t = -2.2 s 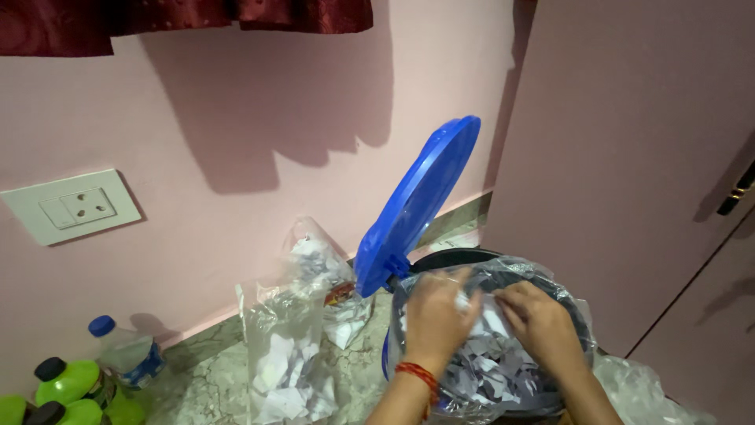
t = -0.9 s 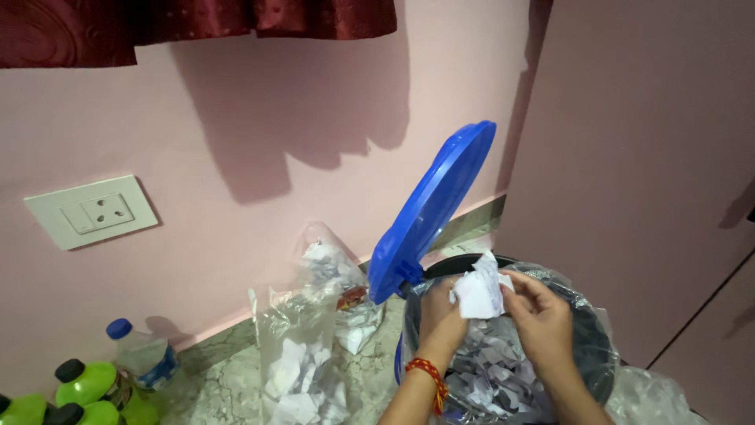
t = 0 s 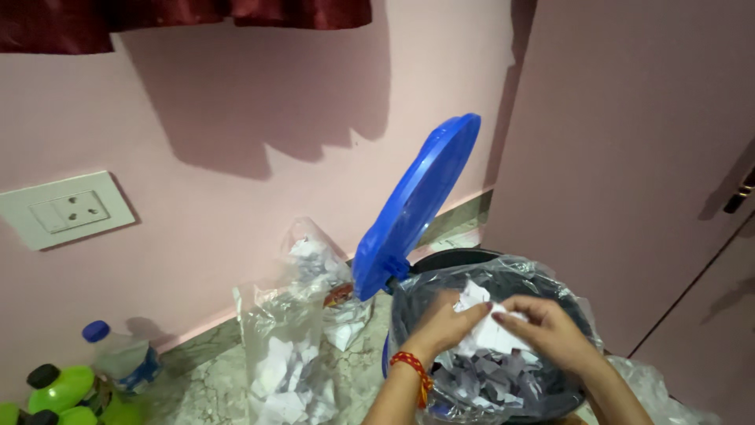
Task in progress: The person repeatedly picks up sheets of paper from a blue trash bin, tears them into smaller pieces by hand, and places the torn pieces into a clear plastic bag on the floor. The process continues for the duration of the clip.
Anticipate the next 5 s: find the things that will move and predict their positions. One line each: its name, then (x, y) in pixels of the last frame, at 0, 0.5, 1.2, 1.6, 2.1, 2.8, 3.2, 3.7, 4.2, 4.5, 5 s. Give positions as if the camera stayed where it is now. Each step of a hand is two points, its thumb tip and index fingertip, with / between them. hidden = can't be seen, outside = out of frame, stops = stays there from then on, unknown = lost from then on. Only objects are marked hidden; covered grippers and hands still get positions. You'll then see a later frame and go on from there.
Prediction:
bunch of white paper pieces: (485, 325) (467, 306) (396, 326) (329, 338) (299, 252) (293, 337) hidden hidden hidden hidden hidden
clear plastic bag of paper scraps: (285, 360) (285, 360) (285, 360) (285, 360) (293, 354) (297, 366) (315, 356) (298, 354) (295, 354) (295, 345) (295, 345)
left hand: (486, 307)/(480, 316) (461, 287)/(458, 299) (372, 295)/(404, 292) (293, 326)/(333, 310) (282, 308)/(277, 297) (287, 382)/(282, 371) (297, 379)/(294, 371) (283, 360)/(277, 351) (290, 335)/(257, 288) (289, 323)/(241, 289) (369, 347)/(322, 322)
right hand: (501, 316)/(496, 324) (508, 306)/(518, 313) (399, 352)/(394, 311) (314, 339)/(318, 315) (285, 251)/(291, 239) (297, 352)/(292, 322) (322, 402)/(323, 402) (283, 324)/(283, 329) (419, 321)/(412, 309) outside/(516, 292) (549, 305)/(580, 218)

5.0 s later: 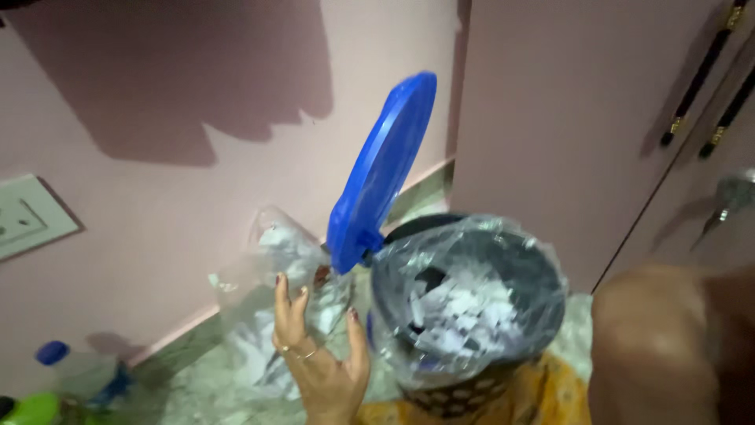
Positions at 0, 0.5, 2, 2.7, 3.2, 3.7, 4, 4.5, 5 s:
crumpled white paper: hidden hidden (459, 278) (469, 265) (464, 262) (452, 250) (441, 236) (450, 246) (462, 265)
left hand: (349, 312)/(301, 290) (410, 299)/(382, 269) (452, 260)/(450, 256) (456, 252)/(447, 251) (454, 229)/(441, 257) (431, 223)/(427, 218) (426, 229)/(419, 220) (420, 229)/(417, 227) (443, 236)/(444, 205)
right hand: (516, 248)/(541, 166) (490, 242)/(501, 193) (474, 266)/(465, 256) (479, 262)/(477, 252) (467, 277)/(477, 241) (497, 291)/(501, 269) (504, 250)/(505, 218) (492, 255)/(495, 236) (479, 259)/(479, 251)

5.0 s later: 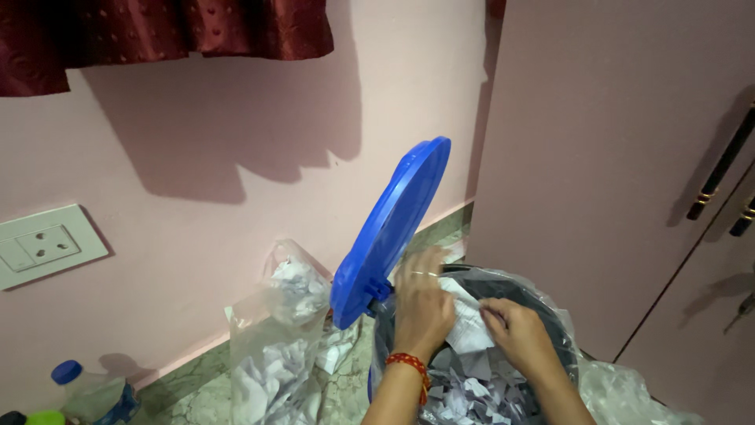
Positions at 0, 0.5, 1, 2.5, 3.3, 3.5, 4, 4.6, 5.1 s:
crumpled white paper: (465, 319) (467, 328) (473, 302) (456, 326) (473, 314) (473, 303) (423, 294) (481, 308) (485, 300)
left hand: (444, 290)/(445, 259) (454, 285)/(450, 296) (419, 277)/(418, 292) (442, 286)/(444, 306) (443, 276)/(448, 281) (466, 295)/(456, 279) (429, 287)/(427, 291) (465, 321)/(453, 313) (447, 284)/(431, 277)
right hand: (483, 312)/(484, 303) (482, 306)/(477, 292) (514, 286)/(514, 277) (474, 331)/(460, 313) (481, 318)/(481, 295) (483, 305)/(496, 291) (472, 340)/(455, 324) (512, 286)/(519, 283) (520, 285)/(526, 280)

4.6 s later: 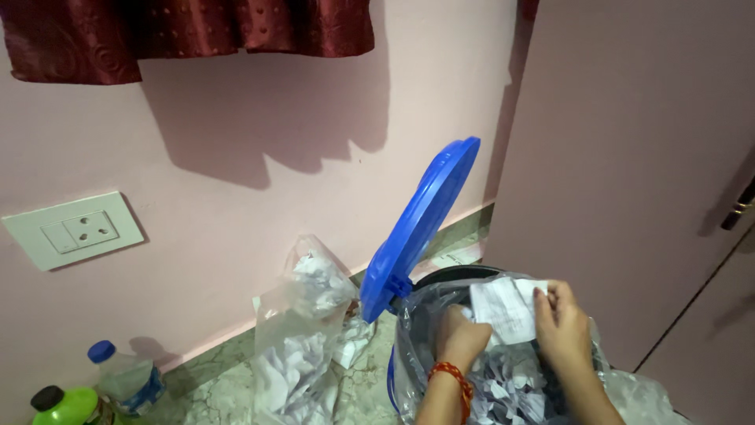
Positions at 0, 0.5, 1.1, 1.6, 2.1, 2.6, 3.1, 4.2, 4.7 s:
crumpled white paper: (505, 311) (510, 303) (512, 324) (497, 346) (502, 315) (503, 307) (506, 302) (496, 338) (570, 305)
left hand: (488, 322)/(475, 315) (474, 285)/(457, 276) (491, 303)/(483, 298) (493, 306)/(490, 308) (468, 284)/(463, 288) (463, 281)/(457, 292) (505, 301)/(489, 298) (490, 301)/(484, 306) (444, 284)/(442, 296)
right hand: (539, 290)/(545, 287) (547, 289)/(553, 284) (538, 289)/(534, 285) (503, 313)/(503, 301) (556, 288)/(558, 285) (547, 292)/(549, 280) (524, 294)/(524, 293) (501, 315)/(501, 317) (599, 294)/(594, 294)

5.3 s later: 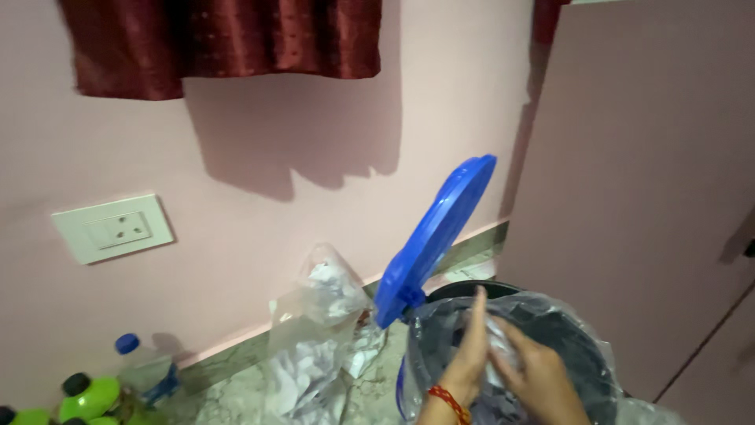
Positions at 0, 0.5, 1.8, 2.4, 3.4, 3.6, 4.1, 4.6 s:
clear plastic bag of paper scraps: (308, 364) (299, 372) (298, 335) (302, 346) (332, 386) stops
crumpled white paper: (499, 344) (441, 339) (314, 323) (314, 323) hidden hidden hidden hidden
small dark scrap: hidden hidden hidden hidden hidden (488, 314) (488, 308) (458, 279)
left hand: (480, 295)/(489, 312) (367, 337)/(371, 336) (288, 344)/(285, 332) (296, 347)/(274, 326) (480, 299)/(471, 297) (493, 313)/(477, 301) (490, 320)/(495, 327) (457, 291)/(461, 287)
right hand: (494, 350)/(499, 317) (439, 354)/(447, 320) (292, 295)/(294, 289) (455, 351)/(447, 336) (503, 322)/(495, 327) (515, 325)/(500, 323) (505, 331)/(492, 323) (460, 387)/(453, 369)

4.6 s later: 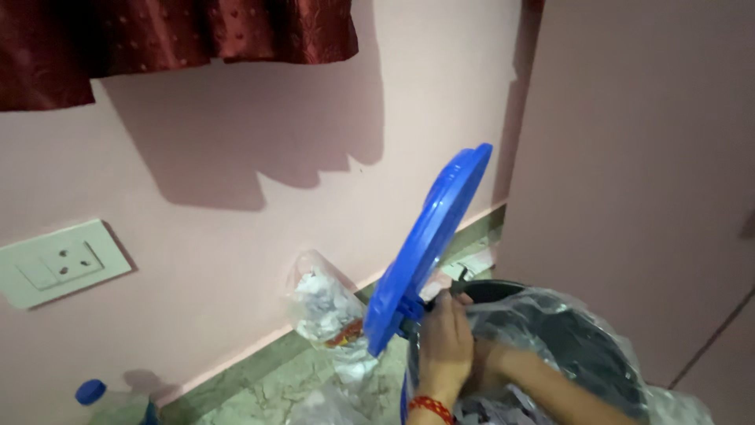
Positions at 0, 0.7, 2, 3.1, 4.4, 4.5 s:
large handwritten paper sheet: hidden (513, 350) (550, 357) (528, 343) (592, 330) (572, 327)
small dark scrap: (458, 284) (462, 300) (439, 316) hidden hidden hidden
left hand: (458, 300)/(461, 293) (475, 306)/(460, 296) (457, 308)/(453, 318) (497, 342)/(477, 336) (424, 302)/(410, 297) (444, 307)/(440, 308)
right hand: (469, 397)/(459, 375) (524, 344)/(519, 330) (592, 314)/(576, 304) (565, 320)/(551, 309) (572, 307)/(573, 296) (554, 321)/(565, 303)

